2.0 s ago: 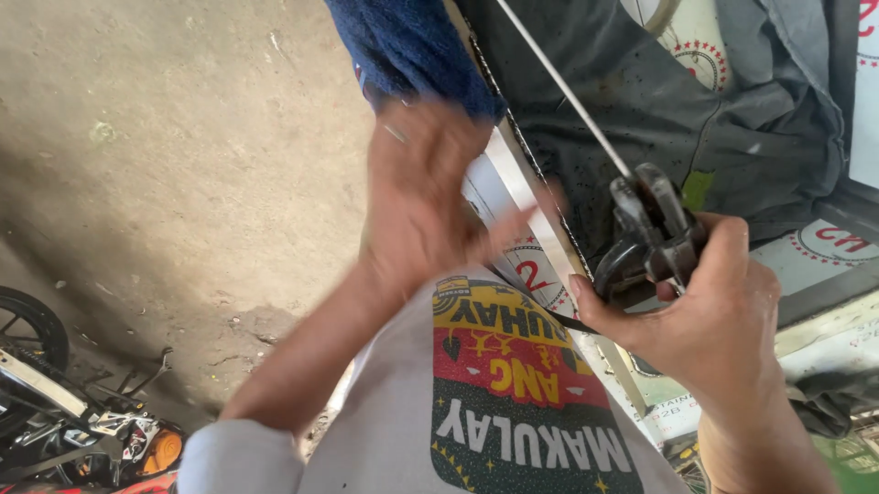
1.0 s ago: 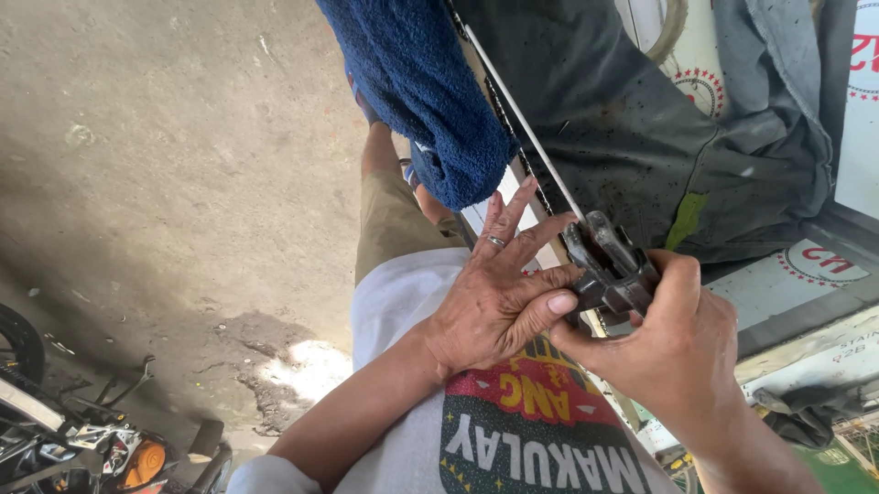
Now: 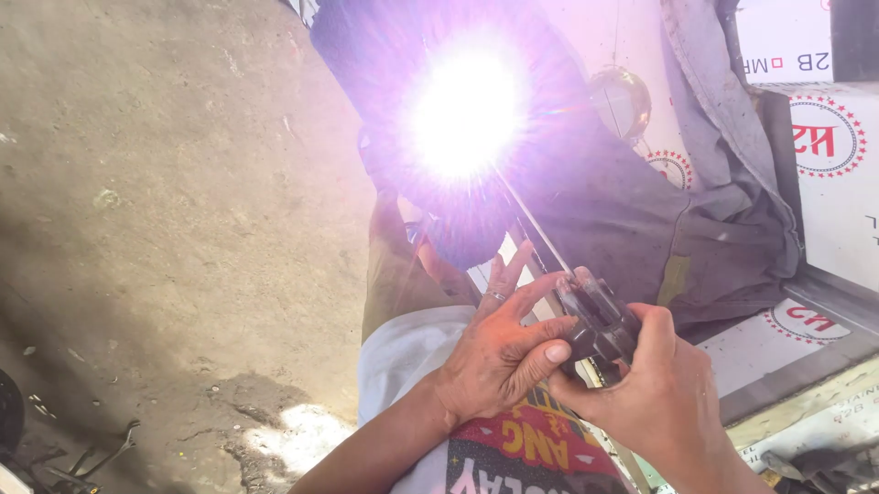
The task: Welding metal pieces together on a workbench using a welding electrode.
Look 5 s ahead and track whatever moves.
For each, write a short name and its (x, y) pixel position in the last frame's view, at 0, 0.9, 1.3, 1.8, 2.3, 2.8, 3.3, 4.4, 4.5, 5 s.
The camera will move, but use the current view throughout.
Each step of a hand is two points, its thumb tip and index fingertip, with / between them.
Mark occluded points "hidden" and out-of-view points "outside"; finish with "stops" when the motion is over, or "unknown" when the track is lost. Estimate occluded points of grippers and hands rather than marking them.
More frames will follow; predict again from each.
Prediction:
left hand: (567, 351)/(586, 322) (567, 350)/(585, 332) (567, 353)/(581, 330) (566, 352)/(585, 333) (570, 349)/(601, 332) (566, 350)/(585, 331) stops
right hand: (547, 367)/(626, 317) (554, 367)/(633, 322) (553, 368)/(632, 328) (552, 367)/(635, 343) (545, 368)/(626, 327) (544, 369)/(628, 316) (558, 370)/(631, 330) (552, 370)/(628, 329) (551, 369)/(630, 330) (561, 380)/(630, 328)

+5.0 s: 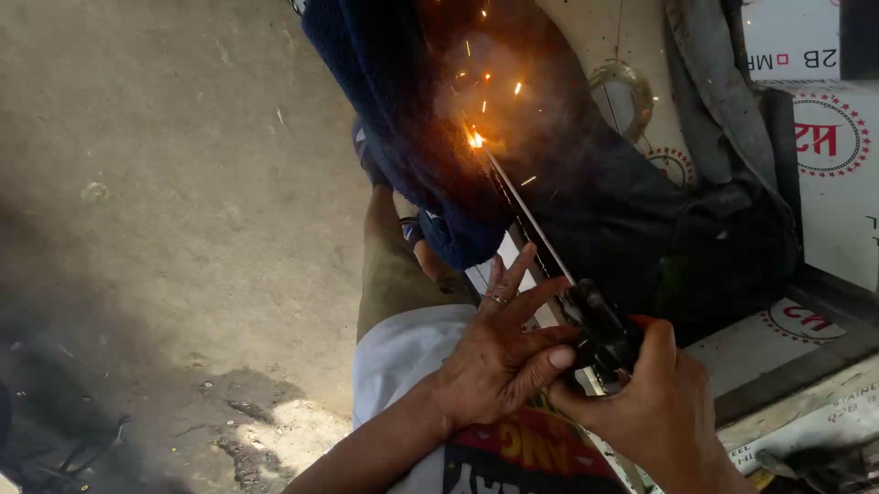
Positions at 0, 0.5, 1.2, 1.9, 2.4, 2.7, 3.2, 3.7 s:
black electrode holder with welding rod: (600, 327) (600, 327) (599, 327) (598, 328) (598, 330) (596, 329) (597, 329) (629, 329)
left hand: (568, 359)/(582, 337) (567, 353)/(587, 346) (567, 359)/(580, 336) (567, 360)/(581, 337) (567, 363)/(577, 340) (567, 362)/(580, 339) (568, 362)/(581, 337) (562, 374)/(568, 326)
right hand: (559, 382)/(628, 331) (548, 376)/(594, 348) (554, 380)/(626, 328) (553, 379)/(625, 333) (554, 385)/(622, 329) (547, 377)/(621, 330) (548, 378)/(622, 333) (563, 372)/(638, 325)

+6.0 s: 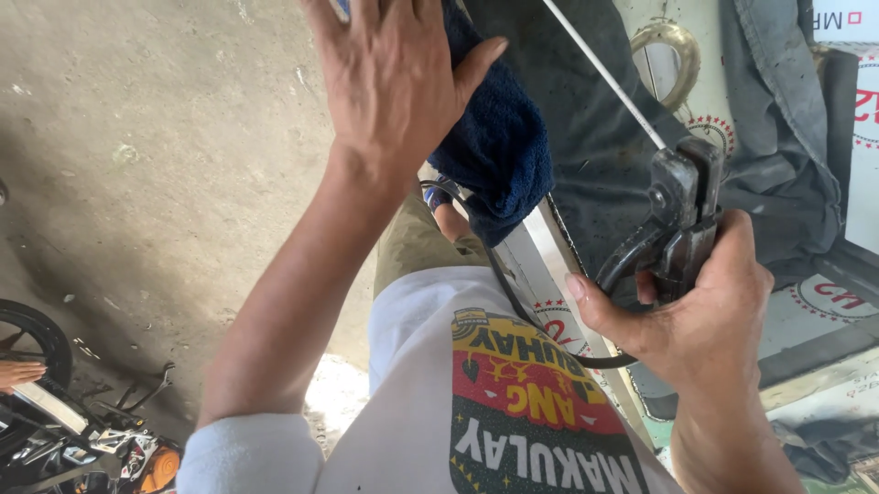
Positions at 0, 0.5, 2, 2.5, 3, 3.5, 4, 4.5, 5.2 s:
black electrode holder with welding rod: (683, 220) (619, 206) (648, 195) (624, 201) (616, 204) stops
blue towel: hidden (449, 82) (489, 103) (454, 42) stops
right hand: (576, 275)/(668, 243) (535, 256)/(641, 223) (553, 246)/(660, 210) (549, 255)/(649, 214) (545, 255)/(643, 214) (543, 260)/(638, 221) (541, 262)/(643, 211) (543, 259)/(642, 214) (537, 259)/(633, 208)

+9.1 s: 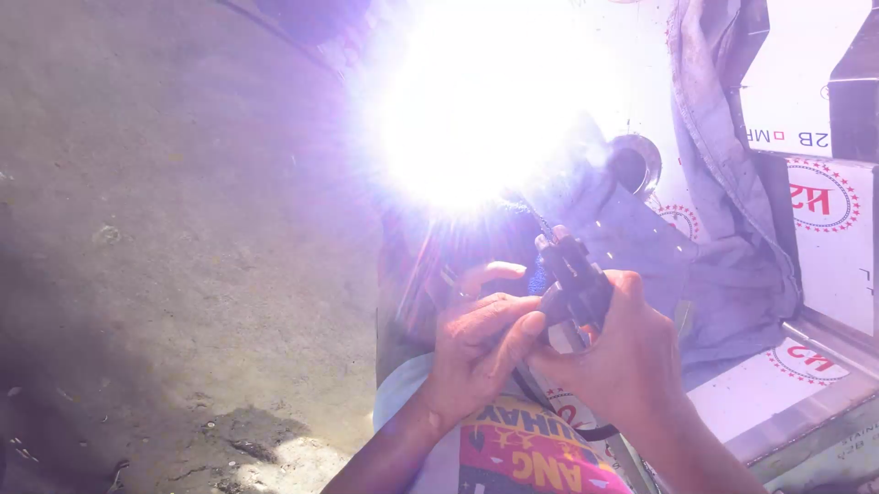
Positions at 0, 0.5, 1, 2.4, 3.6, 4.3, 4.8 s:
black electrode holder with welding rod: (574, 281) (573, 280) (571, 281) (574, 281) (590, 289) (577, 284) (572, 281)
left hand: (539, 321)/(545, 302) (539, 324)/(544, 305) (539, 324)/(545, 306) (536, 330)/(543, 313) (511, 262)/(503, 221) (526, 307)/(521, 286) (537, 321)/(533, 298)

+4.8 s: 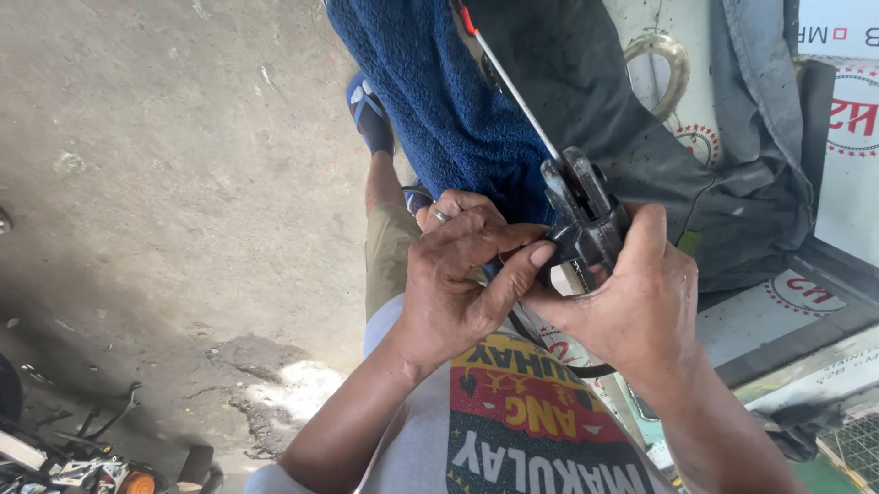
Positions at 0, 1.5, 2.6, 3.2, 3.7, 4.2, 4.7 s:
right hand: (523, 271)/(609, 226) (530, 286)/(605, 225) (524, 284)/(605, 224) (529, 278)/(613, 226) (521, 272)/(608, 223) (525, 278)/(594, 212) (522, 283)/(603, 236)

